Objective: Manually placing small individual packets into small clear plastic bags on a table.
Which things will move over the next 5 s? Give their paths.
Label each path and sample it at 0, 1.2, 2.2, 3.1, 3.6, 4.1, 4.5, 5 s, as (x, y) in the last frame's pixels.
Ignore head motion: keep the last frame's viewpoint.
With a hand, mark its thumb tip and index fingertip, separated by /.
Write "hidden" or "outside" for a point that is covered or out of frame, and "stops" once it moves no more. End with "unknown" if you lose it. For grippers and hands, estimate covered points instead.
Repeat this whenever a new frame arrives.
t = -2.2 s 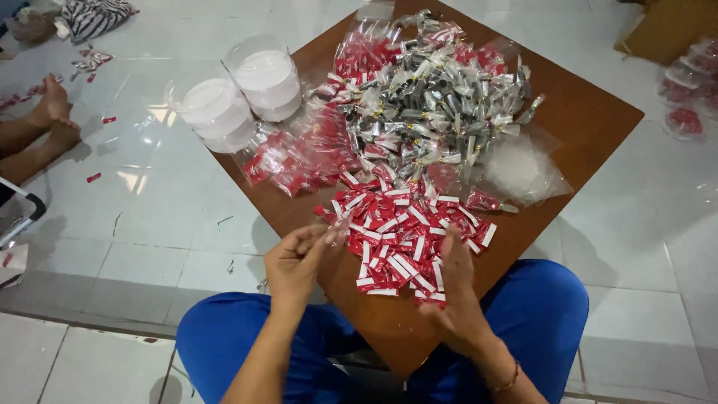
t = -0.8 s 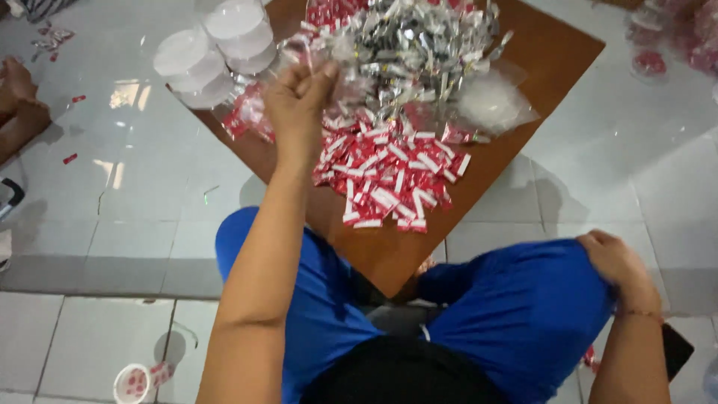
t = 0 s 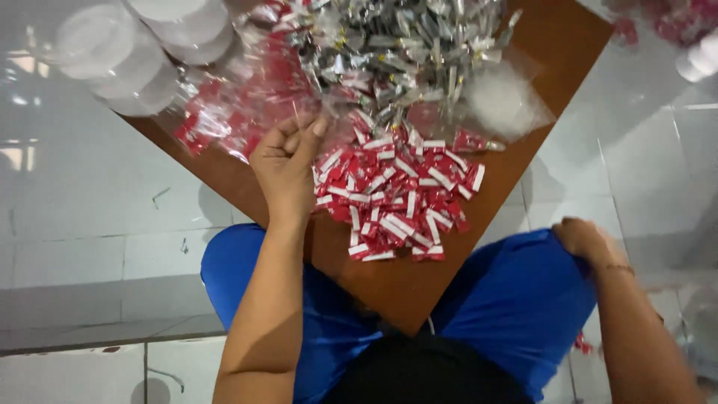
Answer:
small clear plastic bag: (314, 112) (357, 140) (426, 181) (428, 189) (433, 185) (429, 180) (420, 183) (422, 176)
left hand: (317, 124)/(314, 116) (363, 156)/(349, 144) (416, 191)/(420, 174) (413, 202)/(417, 189) (410, 191)/(416, 177) (419, 195)/(422, 183) (416, 196)/(421, 188) (416, 193)/(420, 180)
right hand: (556, 225)/(563, 233) (548, 217)/(547, 212) (468, 185)/(479, 174) (443, 197)/(439, 190) (451, 188)/(452, 189) (443, 186)/(440, 192) (435, 201)/(427, 194) (434, 199)/(419, 187)

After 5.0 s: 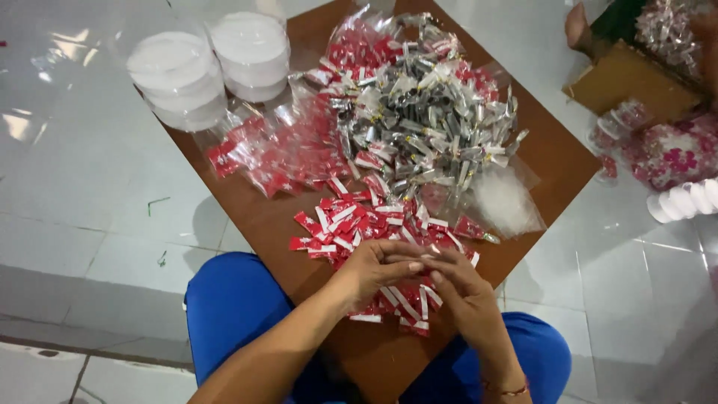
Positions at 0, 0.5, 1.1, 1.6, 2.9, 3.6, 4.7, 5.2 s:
small clear plastic bag: (426, 254) (374, 210) (385, 219) (389, 222) (410, 236) (423, 252) (432, 272) (434, 274)
small red and white packet: hidden hidden hidden hidden (460, 268) (457, 273) (439, 277) (429, 277)
pile of red and white packets: (381, 245) (381, 245) (390, 259) (390, 257) (381, 254) stops
left hand: (418, 268)/(424, 257) (364, 220)/(361, 216) (369, 225)/(367, 223) (371, 227)/(372, 223) (394, 241)/(392, 233) (403, 252)/(403, 239) (416, 278)/(419, 260) (415, 284)/(419, 268)
right hand: (434, 278)/(422, 264) (530, 294)/(599, 280) (369, 310)/(391, 252) (372, 301)/(386, 258) (465, 273)/(465, 263) (465, 277)/(468, 271) (446, 278)/(460, 274) (437, 286)/(450, 257)

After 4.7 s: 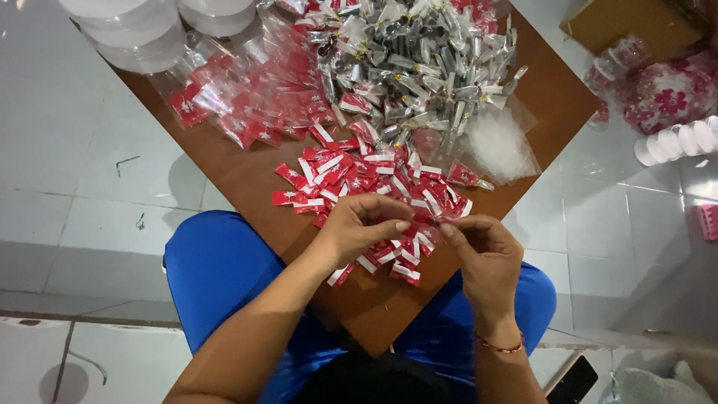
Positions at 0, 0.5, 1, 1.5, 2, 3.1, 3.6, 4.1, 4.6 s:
small clear plastic bag: (424, 219) (426, 221) (421, 224) (414, 235) (416, 224) (413, 217) (389, 174) (396, 186) (408, 195)
small red and white packet: (431, 223) (421, 224) (416, 226) (410, 236) (413, 229) (408, 221) (373, 178) (381, 191) (393, 200)
small red and white packet: hidden hidden hidden hidden hidden hidden (421, 241) (446, 229) (456, 212)
left hand: (407, 225)/(410, 208) (406, 232)/(409, 216) (409, 241)/(416, 226) (415, 252)/(423, 240) (413, 241)/(419, 227) (400, 222)/(405, 207) (370, 186)/(363, 164) (384, 196)/(378, 171) (393, 207)/(389, 180)
right hand: (439, 224)/(453, 220) (429, 233)/(443, 203) (429, 239)/(432, 225) (412, 247)/(424, 239) (427, 228)/(423, 221) (441, 218)/(432, 209) (409, 248)/(420, 232) (449, 226)/(455, 221) (467, 220)/(471, 202)

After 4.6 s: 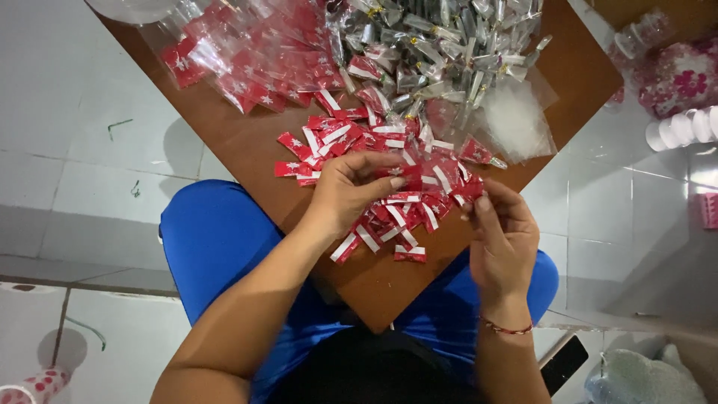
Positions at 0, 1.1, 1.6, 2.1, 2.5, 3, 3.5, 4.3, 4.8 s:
small clear plastic bag: (421, 171) (415, 181) (390, 196) (441, 219) (439, 220) (454, 228) (441, 199) (456, 221) (473, 242)
small red and white packet: (404, 175) (397, 176) (374, 207) (432, 211) (429, 208) (444, 221) (422, 211) (428, 229) (458, 248)
small red and white packet: (469, 191) (470, 211) (433, 192) hidden hidden hidden (532, 194) (488, 216) (467, 231)
left hand: (404, 183)/(401, 154) (399, 187)/(392, 153) (364, 205)/(357, 195) (423, 230)/(423, 228) (426, 227)/(425, 228) (434, 235)/(433, 223) (415, 227)/(407, 189) (428, 241)/(369, 165) (451, 255)/(452, 234)
right hand: (481, 199)/(486, 181) (473, 224)/(488, 205) (441, 188)/(421, 169) (452, 207)/(444, 204) (498, 159)/(493, 167) (471, 213)/(466, 209) (542, 199)/(547, 191) (502, 222)/(508, 210) (480, 238)/(495, 212)

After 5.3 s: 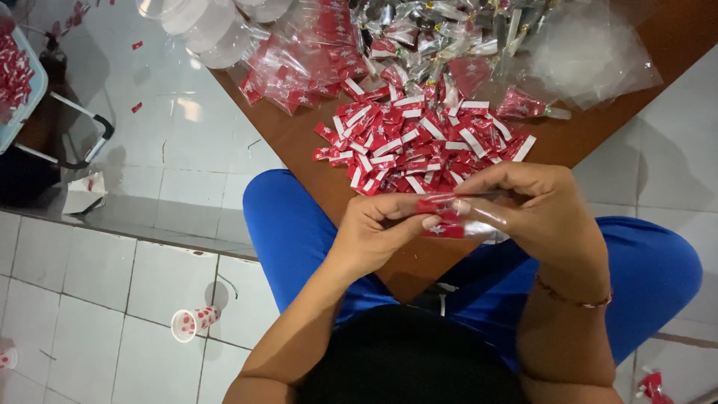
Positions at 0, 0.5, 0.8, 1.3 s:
small clear plastic bag: (458, 214) (445, 211) (439, 206) (418, 162)
small red and white packet: (440, 222) (431, 215) (421, 210) (411, 179)
small red and white packet: (438, 204) (425, 204) (419, 203) (414, 169)
left hand: (433, 222)/(442, 204) (436, 221)/(443, 208) (430, 219)/(433, 206) (423, 192)/(415, 176)
right hand: (456, 213)/(455, 191) (446, 202)/(442, 193) (447, 191)/(433, 168) (437, 174)/(432, 165)

